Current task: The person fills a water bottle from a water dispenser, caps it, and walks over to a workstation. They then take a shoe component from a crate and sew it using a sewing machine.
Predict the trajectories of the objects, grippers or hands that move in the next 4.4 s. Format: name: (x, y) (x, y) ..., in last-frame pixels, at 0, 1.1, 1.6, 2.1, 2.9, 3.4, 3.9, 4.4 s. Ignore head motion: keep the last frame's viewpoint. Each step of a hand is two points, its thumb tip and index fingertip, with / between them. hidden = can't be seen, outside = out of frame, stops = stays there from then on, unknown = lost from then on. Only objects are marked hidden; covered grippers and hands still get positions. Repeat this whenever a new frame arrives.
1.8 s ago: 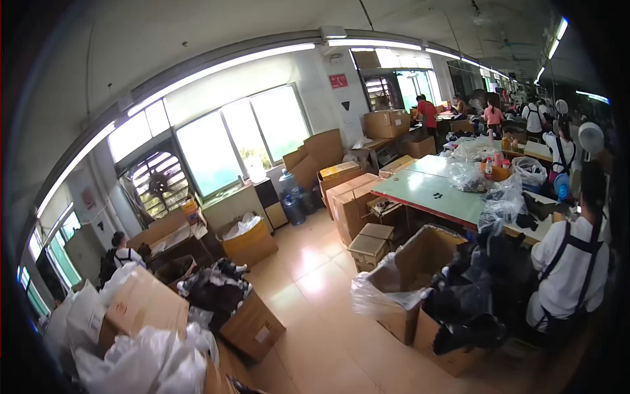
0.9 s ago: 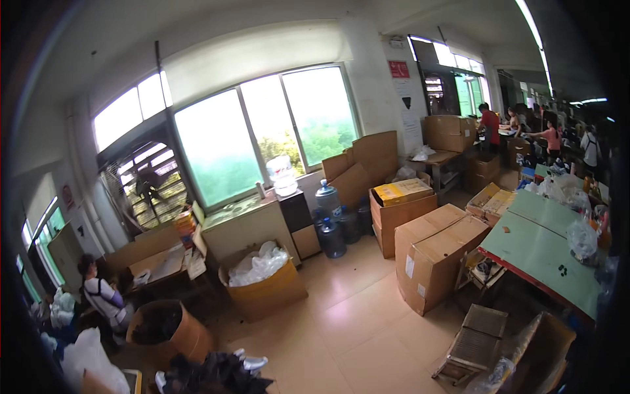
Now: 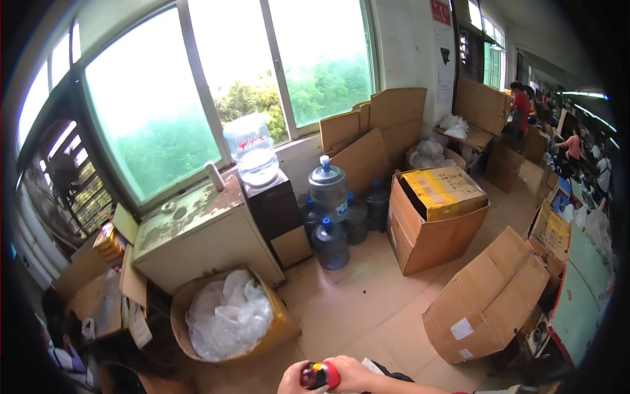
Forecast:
red water bottle: (330, 376) (294, 214) (313, 227) (292, 228) (300, 210) hidden hidden hidden
dark red bottle lid with yellow button: (313, 376) hidden (289, 220) (275, 234) stops
left hand: (326, 385)/(307, 362) (275, 242)/(263, 241) (298, 217)/(285, 219) (283, 233)/(269, 233) (286, 235)/(272, 231) (286, 235)/(273, 230) (280, 239)/(270, 233) (282, 239)/(271, 233)
right hand: (328, 387)/(328, 370) (296, 219)/(294, 209) (318, 230)/(310, 223) (287, 231)/(290, 223) (292, 214)/(301, 204) (291, 210)/(293, 210) stops

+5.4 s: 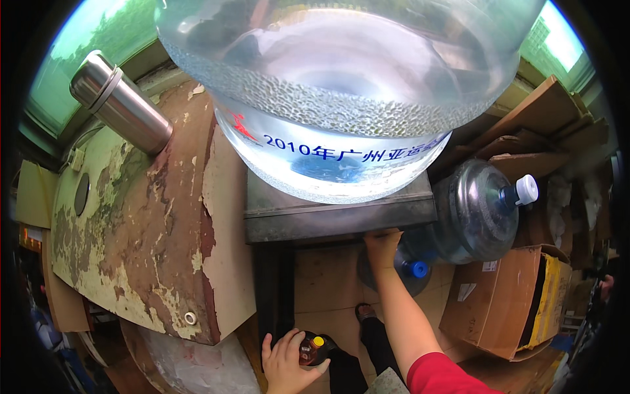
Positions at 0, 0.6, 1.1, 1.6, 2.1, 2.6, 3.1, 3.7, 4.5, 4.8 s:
right hand: (369, 225)/(377, 223) (361, 226)/(389, 214) (361, 228)/(390, 216) (360, 226)/(393, 214) (362, 226)/(391, 216) (363, 227)/(389, 217) (362, 227)/(392, 215) (369, 225)/(384, 219) (368, 225)/(377, 223) (367, 234)/(392, 221)

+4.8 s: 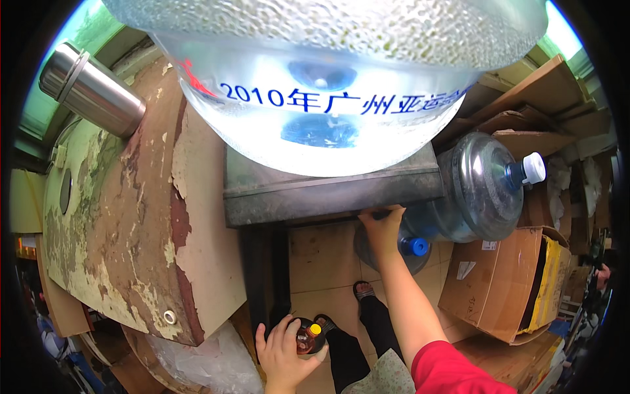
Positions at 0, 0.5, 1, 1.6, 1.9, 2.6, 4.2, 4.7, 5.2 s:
red water bottle: (380, 214) (343, 224) (308, 233) hidden hidden hidden hidden hidden hidden
right hand: (363, 211)/(390, 197) (341, 209)/(344, 201) (299, 234)/(314, 211) (296, 230)/(301, 213) stops

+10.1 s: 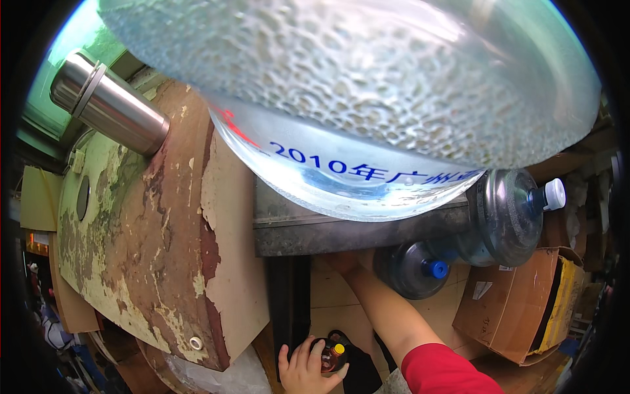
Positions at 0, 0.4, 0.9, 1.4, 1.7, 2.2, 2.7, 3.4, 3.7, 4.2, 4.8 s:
red water bottle: hidden hidden hidden hidden (327, 250) (408, 285) hidden hidden hidden hidden hidden
dark red bottle lid with yellow button: hidden (333, 356) (333, 357) (334, 357) (338, 356) (383, 334) (443, 317) outside hidden hidden hidden
right hand: (314, 249)/(321, 226) (319, 244)/(323, 225) (314, 249)/(321, 227) (314, 247)/(320, 228) (316, 248)/(325, 229) (397, 300)/(414, 269) (473, 310)/(487, 276) outside unknown

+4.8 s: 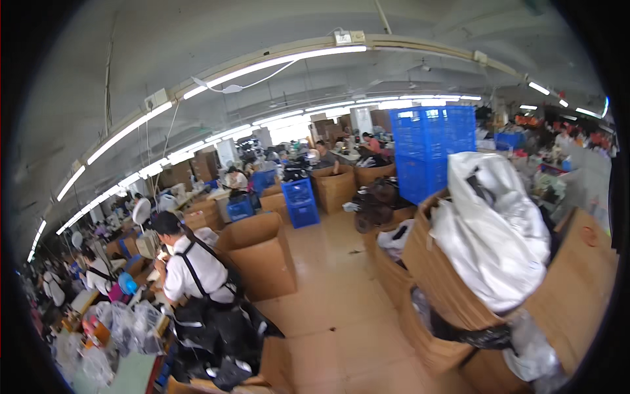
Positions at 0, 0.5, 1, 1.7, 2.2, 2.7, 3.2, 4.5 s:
red water bottle: hidden (358, 285) (324, 231) (303, 198) (266, 190) (235, 196) hidden (177, 207)
dark red bottle lid with yellow button: hidden (356, 281) (333, 228) (302, 197) (265, 190) (234, 196) (204, 204) (177, 207)
left hand: outside (312, 325)/(311, 329) (296, 267)/(295, 271) (271, 210)/(270, 212) (257, 231)/(256, 235) (229, 218)/(227, 221) (195, 223)/(194, 226) (161, 219)/(160, 220)
right hand: outside (350, 293)/(355, 282) (330, 234)/(333, 229) (301, 199)/(302, 197) (266, 192)/(263, 191) (237, 196)/(233, 196) (206, 204)/(203, 204) (175, 208)/(177, 207)

